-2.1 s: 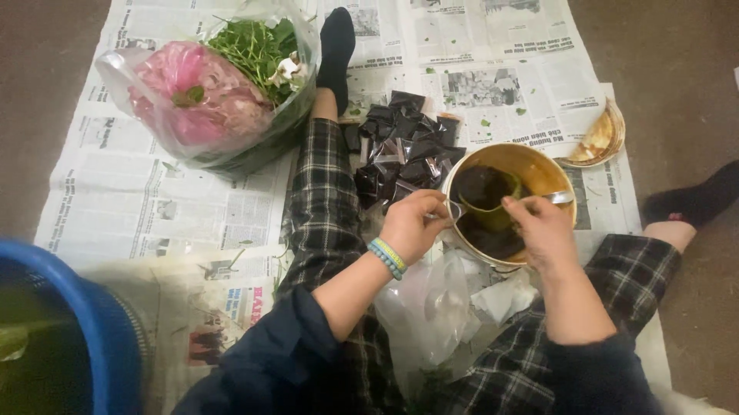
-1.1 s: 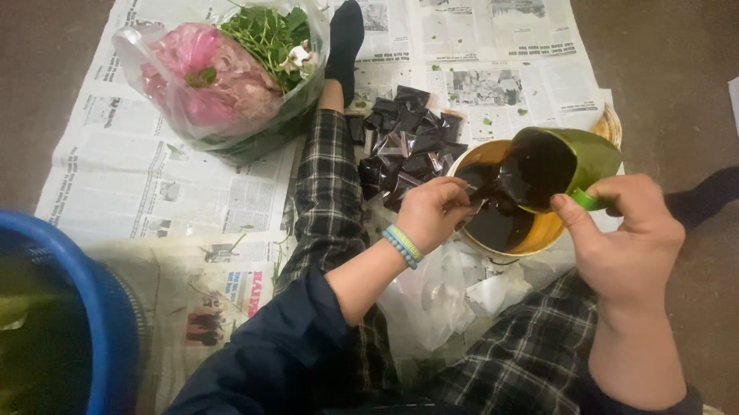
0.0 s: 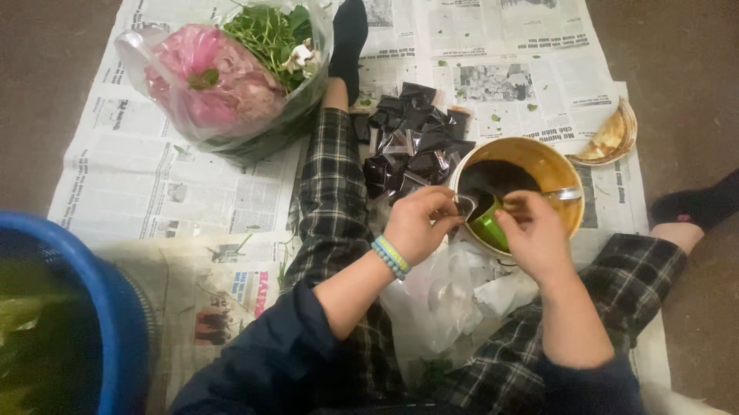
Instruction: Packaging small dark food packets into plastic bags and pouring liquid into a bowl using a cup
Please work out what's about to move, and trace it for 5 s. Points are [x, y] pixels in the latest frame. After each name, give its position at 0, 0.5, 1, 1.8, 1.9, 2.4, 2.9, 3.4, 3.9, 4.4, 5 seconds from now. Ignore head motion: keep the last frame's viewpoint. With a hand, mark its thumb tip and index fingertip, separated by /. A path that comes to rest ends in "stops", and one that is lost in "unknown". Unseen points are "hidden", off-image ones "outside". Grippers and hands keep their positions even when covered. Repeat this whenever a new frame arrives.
small clear zip bag: [464, 207] [470, 235] [467, 260] [482, 281] [485, 281] [481, 271] [452, 237] [405, 141] stops
clear plastic bag of empty zip bags: [430, 302] [430, 302] [430, 302] [430, 302] [430, 302] [430, 302] [430, 302] [419, 293] [417, 293] [423, 312] [427, 318]
left hand: [457, 218]/[454, 215] [459, 241]/[469, 221] [465, 250]/[466, 236] [498, 295]/[496, 287] [502, 294]/[504, 285] [477, 264]/[472, 272] [443, 218]/[441, 220] [426, 224]/[425, 221] [424, 285]/[424, 280] [430, 281]/[422, 259] [427, 281]/[425, 281]
right hand: [497, 217]/[507, 200] [469, 262]/[474, 257] [492, 285]/[493, 280] [510, 300]/[521, 276] [514, 297]/[527, 275] [508, 300]/[519, 278] [510, 274]/[526, 268] [436, 298]/[437, 280] [426, 287]/[427, 286] [443, 295]/[446, 302] [434, 293]/[431, 282]

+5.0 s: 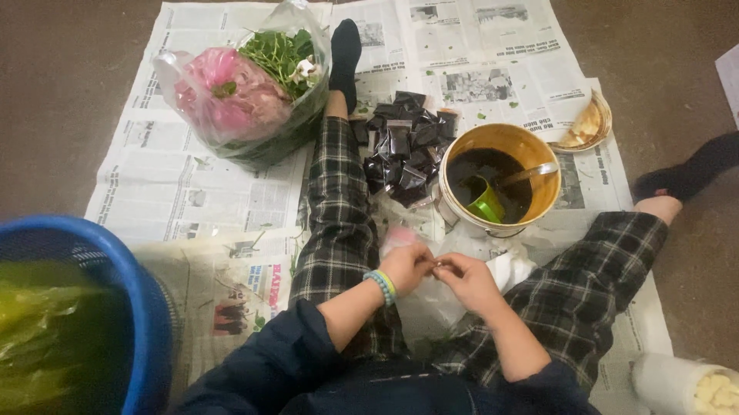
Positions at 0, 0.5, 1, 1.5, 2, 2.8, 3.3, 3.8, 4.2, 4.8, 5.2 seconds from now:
green plastic cup: [482, 198] [482, 198] [482, 198] [482, 198] [482, 198] [482, 198] [482, 198] [490, 194] [488, 193] [524, 147] [531, 131]
small clear zip bag: [434, 266] [432, 255] [427, 268] [437, 276] [445, 270] [459, 267] [469, 245] [447, 222] [454, 207] [472, 171] [478, 165]
left hand: [432, 265]/[430, 265] [430, 245]/[428, 251] [434, 260]/[427, 266] [432, 272]/[435, 281] [438, 269]/[439, 277] [441, 288]/[449, 282] [461, 261]/[453, 256] [446, 233]/[438, 230] [450, 216]/[445, 214] [463, 184]/[462, 179] [469, 180]/[467, 172]
right hand: [438, 274]/[434, 263] [436, 260]/[434, 251] [426, 276]/[432, 260] [438, 285]/[432, 273] [446, 274]/[441, 267] [472, 275]/[470, 255] [491, 247]/[491, 235] [494, 220]/[505, 216] [493, 183]/[496, 182] [552, 164]/[553, 165] [565, 160]/[572, 153]

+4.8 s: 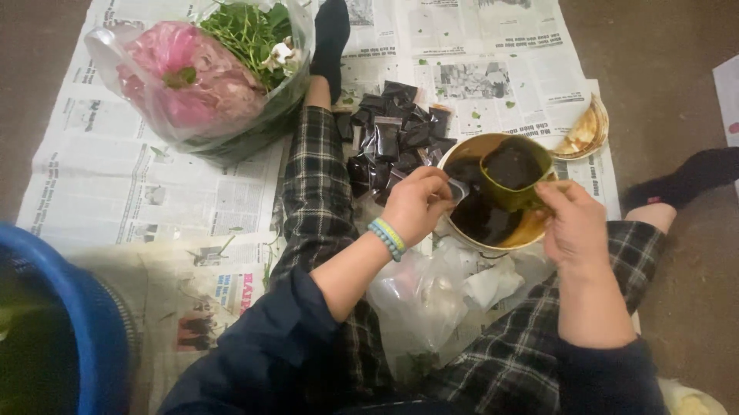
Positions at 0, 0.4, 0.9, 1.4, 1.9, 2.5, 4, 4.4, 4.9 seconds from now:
green plastic cup: [517, 171] [531, 164] [544, 163] [547, 156] [492, 199] [482, 216] stops
small clear zip bag: [457, 191] [464, 188] [470, 190] [471, 194] [460, 201] [447, 223] [460, 285] stops
left hand: [446, 205]/[445, 200] [453, 203]/[451, 195] [459, 206]/[455, 201] [459, 209]/[455, 203] [454, 214]/[449, 211] [441, 231]/[439, 230] [467, 279]/[464, 274] [462, 287]/[455, 284] [442, 279]/[437, 283]
right hand: [544, 188]/[546, 188] [563, 195]/[573, 189] [559, 197]/[579, 197] [582, 191]/[592, 188] [499, 210]/[507, 209] [442, 256]/[441, 225] [480, 293]/[489, 258] [471, 301]/[479, 270] [479, 310]/[483, 283]

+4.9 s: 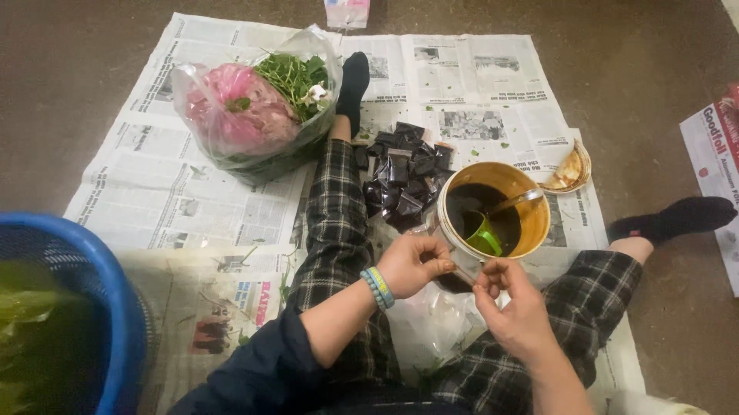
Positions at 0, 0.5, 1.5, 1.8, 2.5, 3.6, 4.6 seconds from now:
small clear zip bag: [461, 273] [407, 260] [407, 201] stops
small clear zip bag: hidden hidden hidden hidden [439, 277] [424, 278] [425, 285]
clear plastic bag of empty zip bags: [439, 317] [439, 317] [423, 301] [425, 299] [419, 311] stops
left hand: [446, 268]/[443, 270] [406, 251]/[401, 251] [399, 257]/[399, 257] [401, 262]/[401, 262] [425, 274]/[422, 266] [419, 278]/[420, 278] [422, 282]/[419, 287]
right hand: [478, 293]/[481, 270] [462, 309]/[467, 290] [420, 309]/[423, 303] [431, 293]/[429, 295] [453, 277]/[456, 262] [424, 292]/[426, 274] [427, 294]/[424, 281]

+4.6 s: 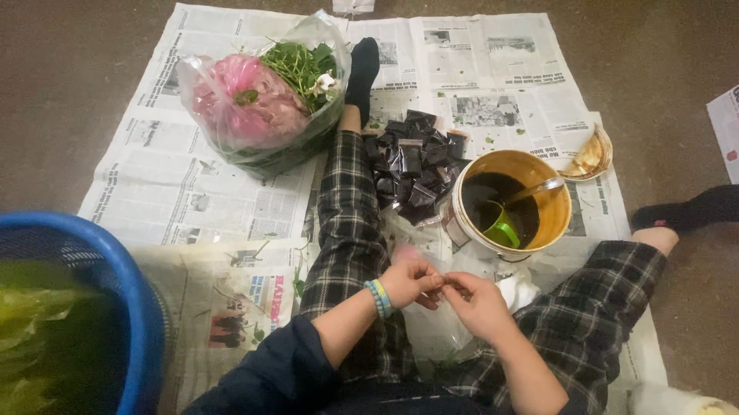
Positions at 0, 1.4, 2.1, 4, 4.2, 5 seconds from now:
small clear zip bag: [443, 284] [454, 300] [460, 301] [424, 292] [430, 301] [518, 163]
left hand: [441, 281]/[437, 285] [452, 304]/[453, 295] [462, 320]/[452, 310] [421, 282]/[415, 278] [426, 294]/[420, 287] [503, 157]/[491, 149]
right hand: [446, 292]/[443, 279] [460, 304]/[457, 288] [465, 306]/[459, 289] unknown

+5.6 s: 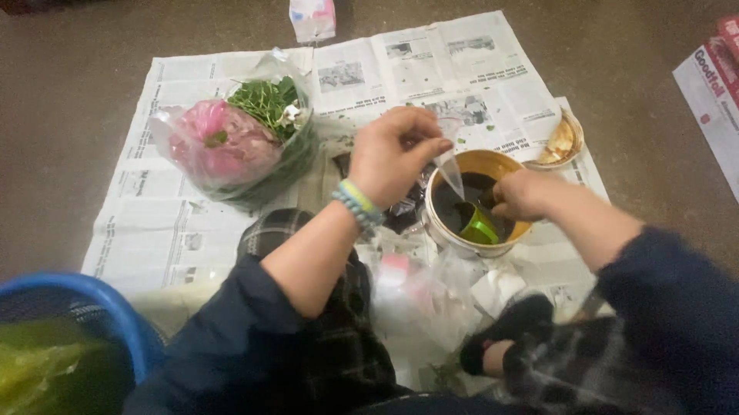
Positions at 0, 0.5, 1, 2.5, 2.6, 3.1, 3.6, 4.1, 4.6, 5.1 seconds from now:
green plastic cup: [475, 224] [464, 231] [486, 196] [525, 123] [523, 121] [487, 189] [464, 222] stops
small clear zip bag: [448, 161] [437, 174] [451, 183] [466, 177] [468, 175] [459, 179] [459, 180] [454, 191] [480, 175] [473, 176]
left hand: [446, 146]/[438, 136] [447, 157]/[443, 151] [450, 179]/[449, 176] [461, 180]/[472, 159] [460, 181]/[461, 171] [457, 180]/[453, 173] [454, 177]/[452, 171] [449, 179]/[455, 175] [428, 329]/[466, 297] [472, 277]/[505, 283]
right hand: [492, 213]/[505, 214] [456, 227]/[464, 220] [498, 196]/[506, 201] [541, 138]/[564, 147] [556, 140]/[573, 136] [495, 194]/[501, 197] [475, 196]/[469, 161] [458, 196]/[457, 177] [492, 191]/[492, 180] [491, 193]/[492, 186]

